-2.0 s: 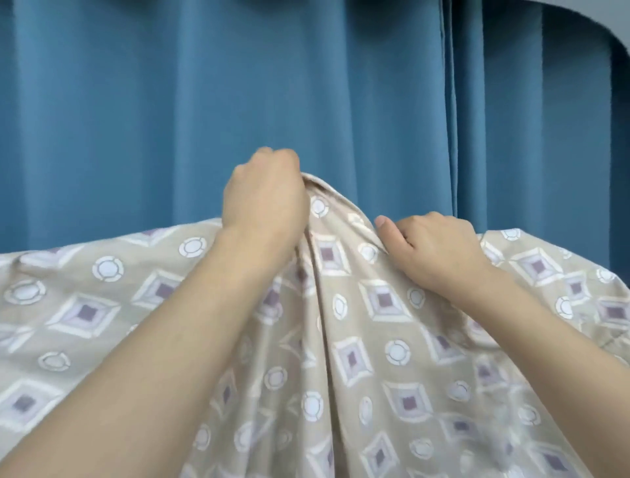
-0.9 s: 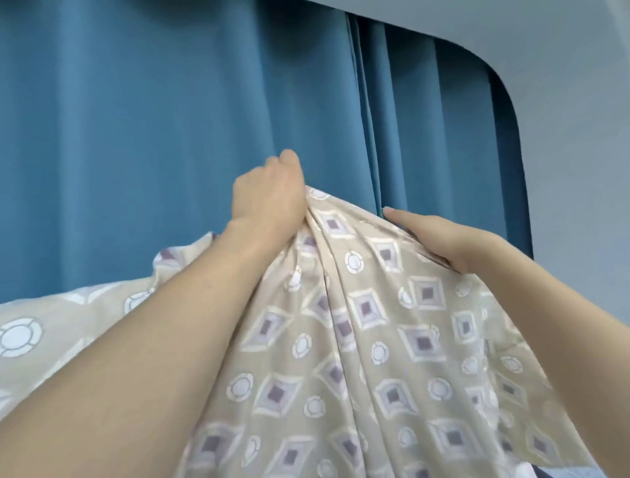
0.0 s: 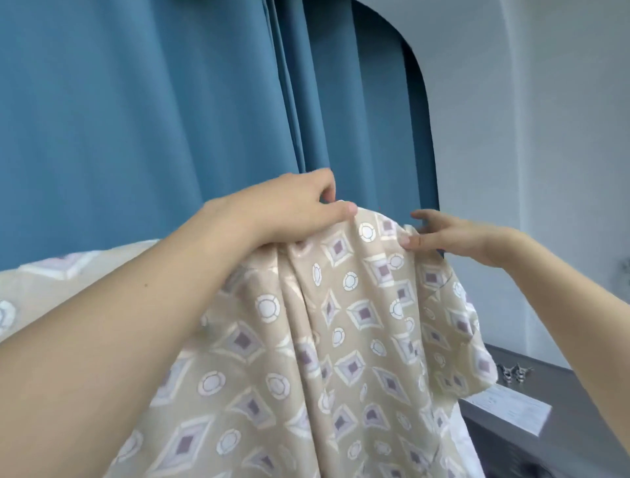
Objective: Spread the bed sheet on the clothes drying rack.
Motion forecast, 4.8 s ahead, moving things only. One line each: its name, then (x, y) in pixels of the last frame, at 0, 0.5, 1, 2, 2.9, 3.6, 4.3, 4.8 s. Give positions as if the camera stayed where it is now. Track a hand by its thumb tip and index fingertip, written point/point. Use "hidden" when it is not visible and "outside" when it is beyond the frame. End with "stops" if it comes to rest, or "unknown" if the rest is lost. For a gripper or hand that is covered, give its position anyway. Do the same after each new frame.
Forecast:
beige patterned bed sheet: (290, 355) (307, 356) (327, 350) (312, 353) (306, 357) (362, 314) (299, 356) (103, 468)
left hand: (356, 203)/(324, 204) (346, 205)/(336, 208) (368, 203)/(340, 214) (360, 211)/(345, 200) (328, 227)/(345, 192) (319, 153)/(327, 155) (338, 177)/(331, 191) (122, 284)/(118, 239)
right hand: (397, 251)/(405, 219) (449, 281)/(458, 297) (487, 262)/(481, 265) (416, 312)/(418, 321) (412, 287)/(433, 305) (395, 158)/(384, 167) (394, 222)/(399, 237) (250, 215)/(254, 201)

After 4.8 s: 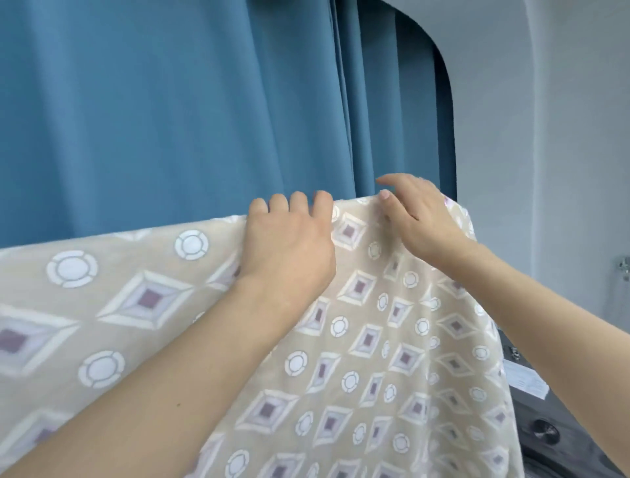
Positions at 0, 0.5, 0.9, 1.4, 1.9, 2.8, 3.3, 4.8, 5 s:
beige patterned bed sheet: (295, 350) (209, 384) (228, 362) (199, 363) (124, 401) outside outside outside outside
left hand: (318, 227)/(312, 198) (184, 226)/(201, 213) (207, 226)/(198, 239) (207, 206)/(200, 225) (94, 229)/(56, 270) outside outside unknown
right hand: (387, 189)/(378, 180) (337, 179)/(347, 214) (334, 190)/(342, 214) (288, 191)/(295, 223) (270, 196)/(280, 230) (110, 203)/(150, 235) (84, 215)/(107, 266) outside outside

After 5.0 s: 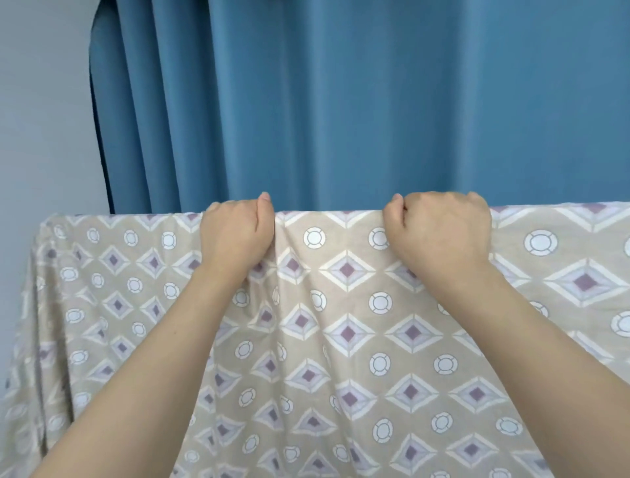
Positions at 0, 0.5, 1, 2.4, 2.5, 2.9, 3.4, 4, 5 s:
beige patterned bed sheet: (325, 345) (269, 333) (212, 319) (140, 317) (141, 319) (142, 316) (135, 311) (131, 319) (93, 371)
left hand: (261, 189)/(255, 230) (256, 192)/(243, 231) (195, 194)/(187, 225) (71, 201)/(77, 232) (71, 203)/(81, 233) (77, 203)/(94, 224) (66, 203)/(62, 228) (63, 287)/(73, 306) (17, 408)/(9, 408)
right hand: (406, 194)/(419, 229) (309, 194)/(328, 232) (286, 189)/(301, 226) (145, 199)/(169, 233) (149, 199)/(171, 231) (85, 208)/(120, 225) (99, 200)/(111, 223) (89, 201)/(113, 228) (8, 326)/(39, 319)

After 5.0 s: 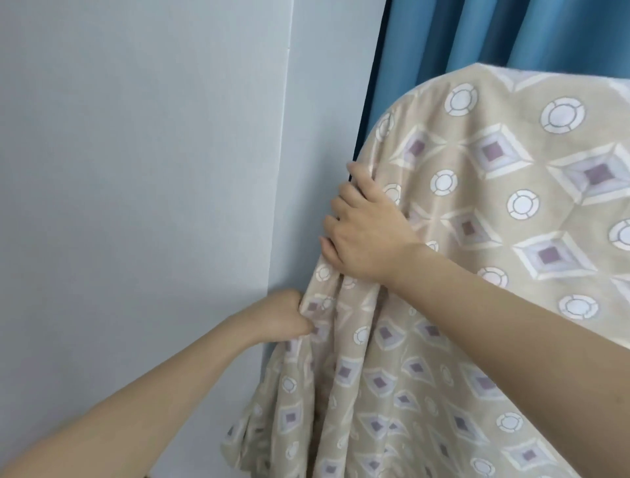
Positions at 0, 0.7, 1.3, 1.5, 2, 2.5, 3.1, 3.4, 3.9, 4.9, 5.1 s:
beige patterned bed sheet: (453, 330) (399, 362) (401, 345) (396, 347) (328, 384) (363, 388) (466, 365) (515, 383) (527, 384) (494, 361) (539, 331)
left hand: (312, 331)/(309, 330) (219, 363)/(223, 359) (262, 425)/(236, 413) (251, 412)/(260, 412) (148, 305)/(160, 308) (172, 381)/(176, 339) (381, 462)/(342, 456) (418, 477)/(364, 434) (385, 423)/(369, 427) (364, 443)/(341, 471) (398, 392)/(370, 405)
right hand: (330, 232)/(355, 231) (319, 281)/(317, 278) (294, 370)/(284, 361) (297, 365)/(292, 357) (284, 273)/(258, 261) (271, 329)/(249, 324) (398, 399)/(384, 364) (467, 453)/(476, 420) (462, 475)/(499, 460) (445, 399)/(456, 422) (467, 340)/(465, 344)

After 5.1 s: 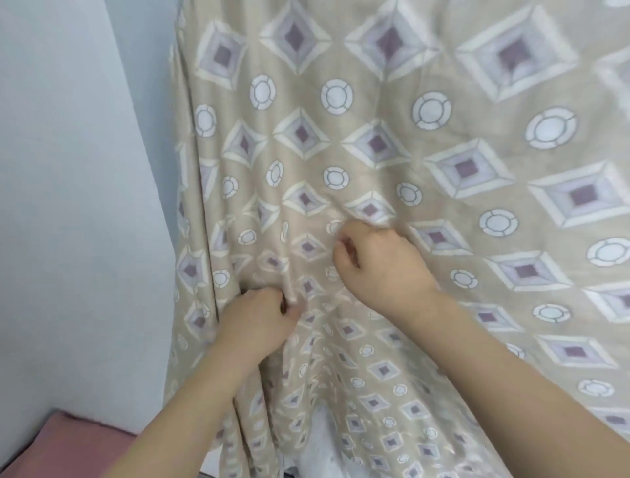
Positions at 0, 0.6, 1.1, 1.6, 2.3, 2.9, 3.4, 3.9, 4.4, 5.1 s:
beige patterned bed sheet: (408, 222) (453, 175) (439, 176) (447, 242) (431, 198) (522, 195) outside outside outside outside
left hand: (302, 300)/(279, 316) outside/(296, 23) (290, 93)/(274, 101) (295, 239)/(294, 244) (407, 173)/(333, 166) (494, 169)/(402, 132) (555, 253)/(512, 241) outside/(556, 220) outside outside
right hand: (340, 239)/(343, 244) outside outside/(411, 3) (388, 169)/(403, 178) outside outside outside outside outside outside

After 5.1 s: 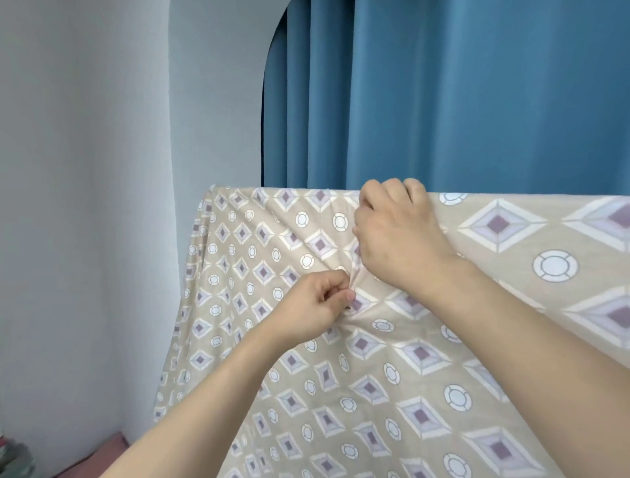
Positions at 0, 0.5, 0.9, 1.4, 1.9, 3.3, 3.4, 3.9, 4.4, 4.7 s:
beige patterned bed sheet: (384, 335) (360, 346) (334, 336) (289, 307) (273, 304) (306, 319) (307, 315) (321, 300) (395, 320) (445, 346)
left hand: (349, 293)/(335, 306) (331, 347)/(318, 353) (285, 317)/(274, 326) (221, 248)/(203, 262) (211, 261)/(202, 280) (206, 322)/(197, 335) (200, 308)/(196, 313) (275, 162)/(281, 167) (430, 178)/(415, 201) (423, 189)/(423, 198)
right hand: (374, 233)/(375, 230) (318, 205)/(315, 191) (290, 207)/(285, 191) (253, 202)/(251, 187) (255, 203)/(250, 186) (235, 300)/(230, 261) (242, 276)/(234, 239) (328, 177)/(344, 185) (580, 168)/(621, 226) (598, 214)/(622, 200)

